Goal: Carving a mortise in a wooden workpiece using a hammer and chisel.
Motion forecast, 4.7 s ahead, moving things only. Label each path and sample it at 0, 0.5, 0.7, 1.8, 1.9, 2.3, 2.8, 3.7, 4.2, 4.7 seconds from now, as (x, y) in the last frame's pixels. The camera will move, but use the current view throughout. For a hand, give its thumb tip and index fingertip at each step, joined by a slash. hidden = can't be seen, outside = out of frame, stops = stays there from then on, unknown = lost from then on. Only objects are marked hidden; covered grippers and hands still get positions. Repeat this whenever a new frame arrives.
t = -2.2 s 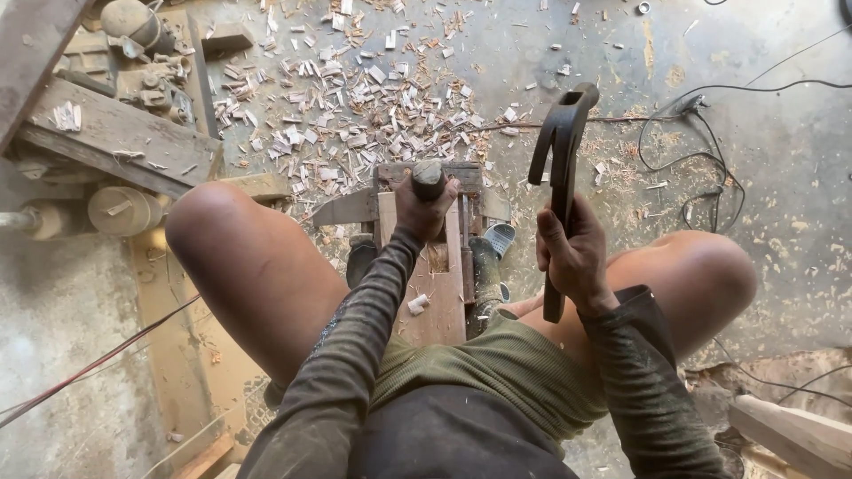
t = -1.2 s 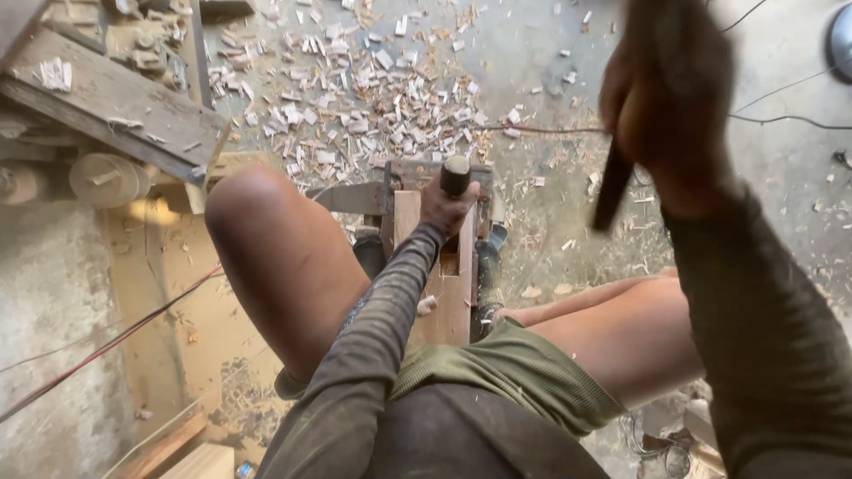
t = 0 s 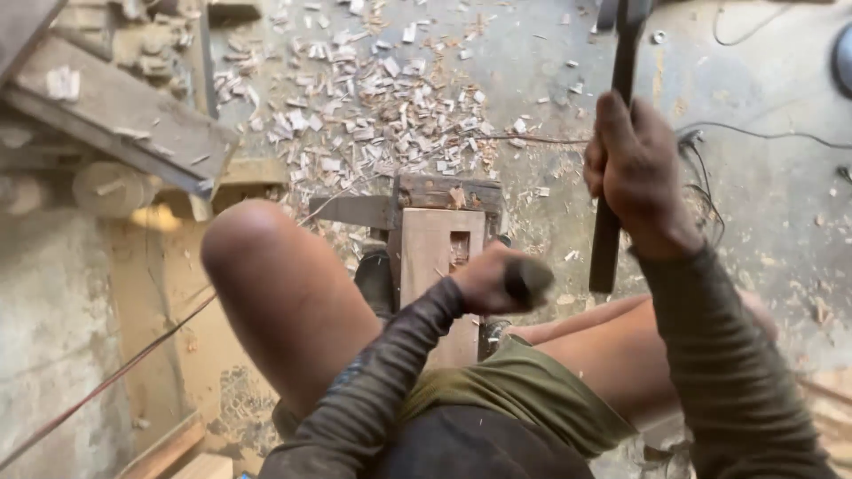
dark metal claw hammer: (619, 126) (624, 252) (629, 256) (591, 275) (587, 276) (832, 161) (752, 64) (538, 233) (591, 269) (729, 256)
wood chisel with dark handle: (503, 279) (426, 275) (435, 282) (454, 201) (451, 203) (459, 204) (463, 191) (473, 229) (466, 218) (460, 227)
left hand: (525, 286)/(524, 272) (452, 289)/(458, 276) (449, 290)/(454, 281) (486, 185)/(476, 180) (483, 184)/(474, 181) (486, 189)/(477, 183) (486, 183)/(474, 183) (496, 235)/(491, 207) (496, 207)/(490, 194) (488, 215)/(482, 203)
right hand: (603, 95)/(597, 121) (624, 222)/(611, 241) (631, 226)/(615, 244) (586, 239)/(576, 261) (577, 243)/(571, 262) (796, 155)/(733, 164) (608, 119)/(601, 129) (519, 231)/(528, 252) (581, 269)/(571, 281) (704, 308)/(674, 292)

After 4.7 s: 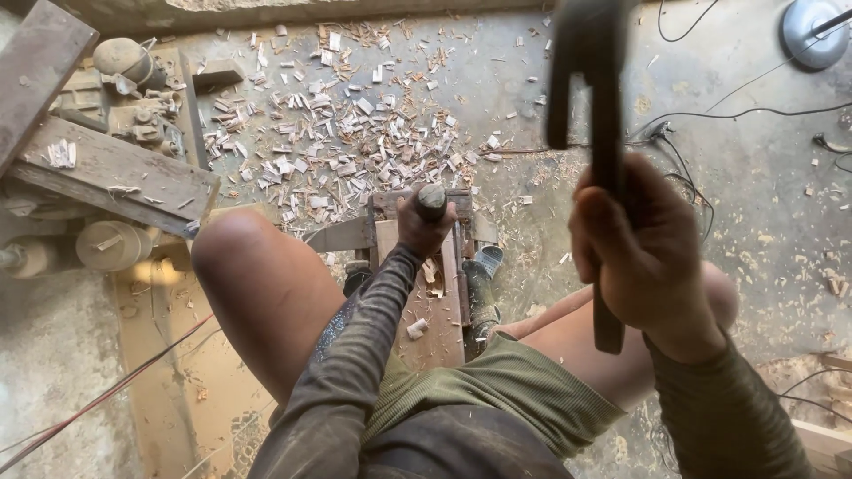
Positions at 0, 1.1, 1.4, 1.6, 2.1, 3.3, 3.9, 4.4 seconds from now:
dark metal claw hammer: (606, 153) (489, 192) (578, 34) (485, 203) (470, 201) (533, 230) (560, 244) (502, 248)
wood chisel with dark handle: (429, 220) (430, 207) (431, 199) (429, 201) (427, 204) (467, 246) (456, 220) (369, 167)
left hand: (453, 205)/(445, 194) (453, 191)/(439, 179) (449, 188)/(440, 187) (443, 188)/(438, 189) (443, 190)/(438, 190) (515, 267)/(502, 229) (505, 233)/(504, 199) (404, 147)/(386, 128)
right hand: (593, 199)/(577, 200) (471, 197)/(476, 208) (518, 69)/(509, 76) (471, 202)/(488, 213) (455, 205)/(471, 210) (523, 250)/(519, 245) (550, 275)/(580, 265) (510, 245)/(520, 258)

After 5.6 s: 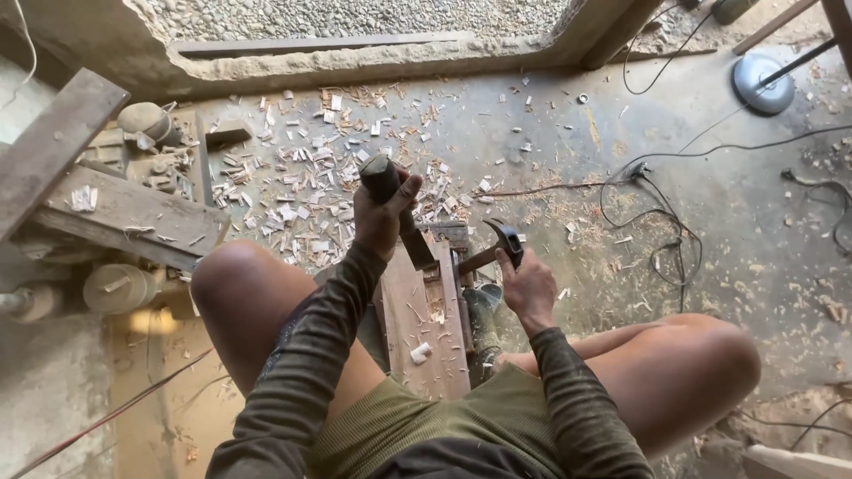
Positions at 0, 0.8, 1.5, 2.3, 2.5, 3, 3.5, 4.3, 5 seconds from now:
dark metal claw hammer: (490, 255) (493, 247) (499, 250) (505, 238) (505, 233) (521, 235) (517, 225) (528, 239) (521, 354)
wood chisel with dark handle: (395, 210) (407, 214) (407, 213) (435, 234) (438, 282) (443, 294) (465, 305) (454, 309) (449, 298)
left hand: (417, 182)/(408, 181) (430, 190)/(422, 191) (430, 190)/(420, 188) (452, 228)/(440, 202) (462, 284)/(445, 254) (476, 300)/(457, 270) (494, 339)/(474, 308) (463, 333)/(472, 325) (467, 321)/(468, 308)
right hand: (500, 249)/(515, 265) (504, 248)/(519, 257) (511, 247)/(524, 256) (510, 231)/(515, 223) (509, 220)/(517, 211) (520, 216)/(532, 212) (515, 216)/(521, 210) (504, 240)/(518, 236) (497, 359)/(518, 350)

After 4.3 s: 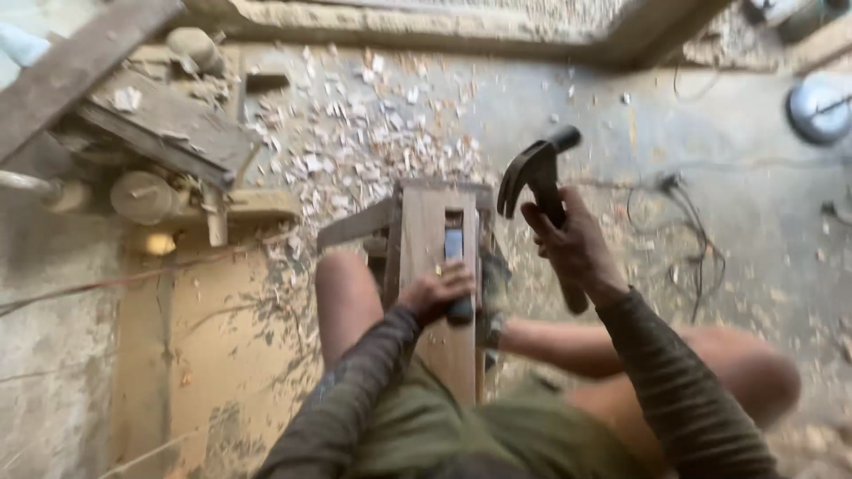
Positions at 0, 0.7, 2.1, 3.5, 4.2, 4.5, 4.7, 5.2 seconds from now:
dark metal claw hammer: (551, 213) (517, 331) (507, 348) (688, 318) (621, 319) (603, 312) (591, 316) (551, 309)
wood chisel with dark handle: (457, 275) (454, 263) (454, 257) (443, 225) (460, 267) (461, 277) stops
left hand: (461, 301)/(473, 294) (468, 290)/(471, 277) (458, 275)/(468, 271) (450, 238)/(455, 225) (491, 297)/(486, 277) (484, 302)/(486, 293) (474, 310)/(487, 299) (473, 294)/(477, 288)
right hand: (526, 209)/(541, 209) (491, 332)/(515, 327) (486, 350)/(504, 345) (695, 292)/(658, 320) (624, 285)/(600, 311) (596, 279)/(583, 301) (579, 286)/(568, 301) (534, 316)/(537, 321)

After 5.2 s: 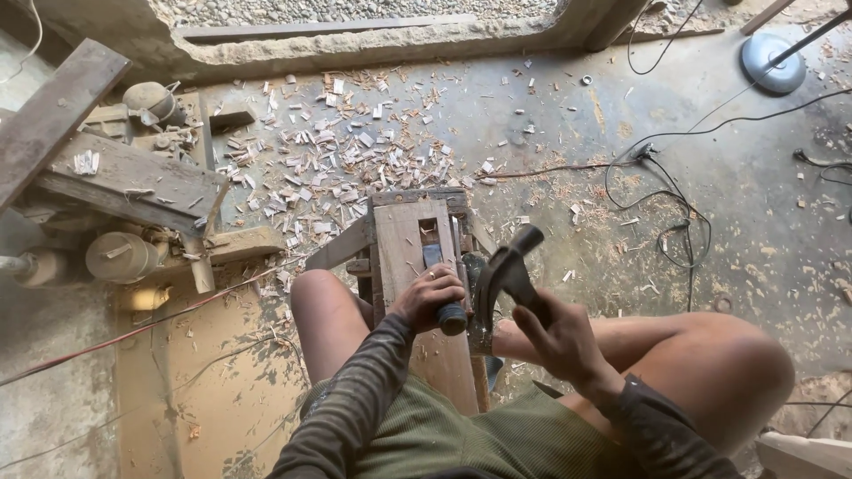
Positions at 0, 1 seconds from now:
dark metal claw hammer: (535, 306) (519, 359)
right hand: (519, 315)/(524, 320) (502, 363)/(507, 352)

